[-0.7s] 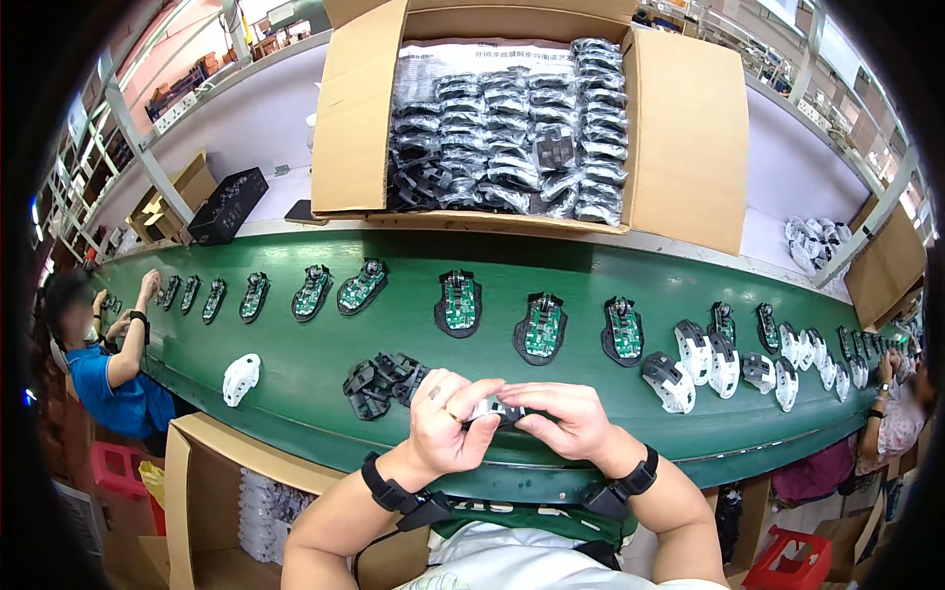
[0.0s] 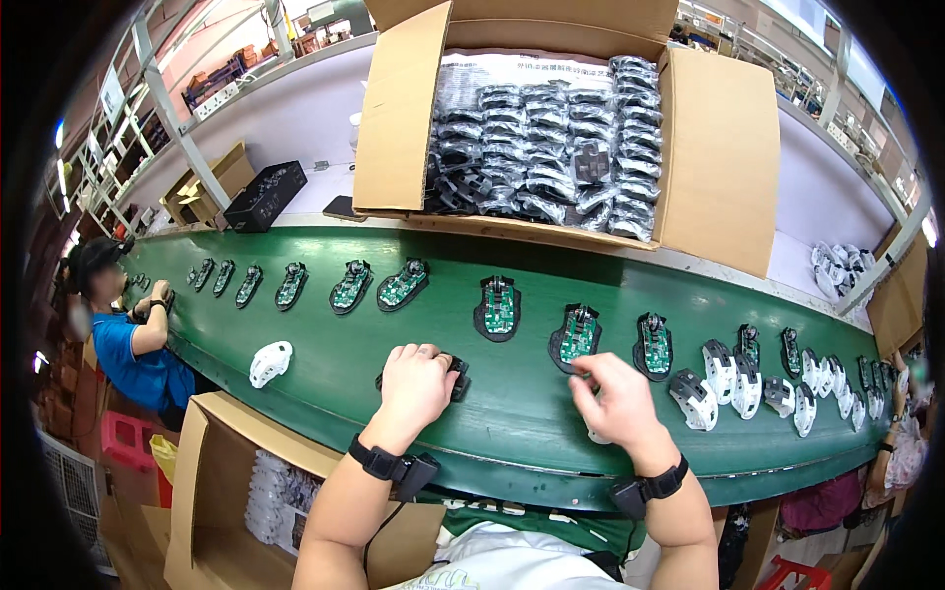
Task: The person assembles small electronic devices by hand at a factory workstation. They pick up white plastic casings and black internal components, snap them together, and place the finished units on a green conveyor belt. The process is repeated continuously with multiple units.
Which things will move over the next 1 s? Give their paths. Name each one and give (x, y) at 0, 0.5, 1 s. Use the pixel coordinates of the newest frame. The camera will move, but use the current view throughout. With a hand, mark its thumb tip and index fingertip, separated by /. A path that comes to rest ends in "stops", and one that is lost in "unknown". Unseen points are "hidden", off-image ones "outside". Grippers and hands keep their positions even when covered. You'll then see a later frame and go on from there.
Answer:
white mouse casing with black insert: (598, 428) (617, 402) (617, 402)
black plastic component: (456, 379) (508, 416) (526, 415)
left hand: (452, 375)/(444, 359) (509, 395)/(513, 386) (295, 362)/(264, 334)
right hand: (577, 384)/(579, 366) (514, 437)/(510, 388) (528, 439)/(532, 391)

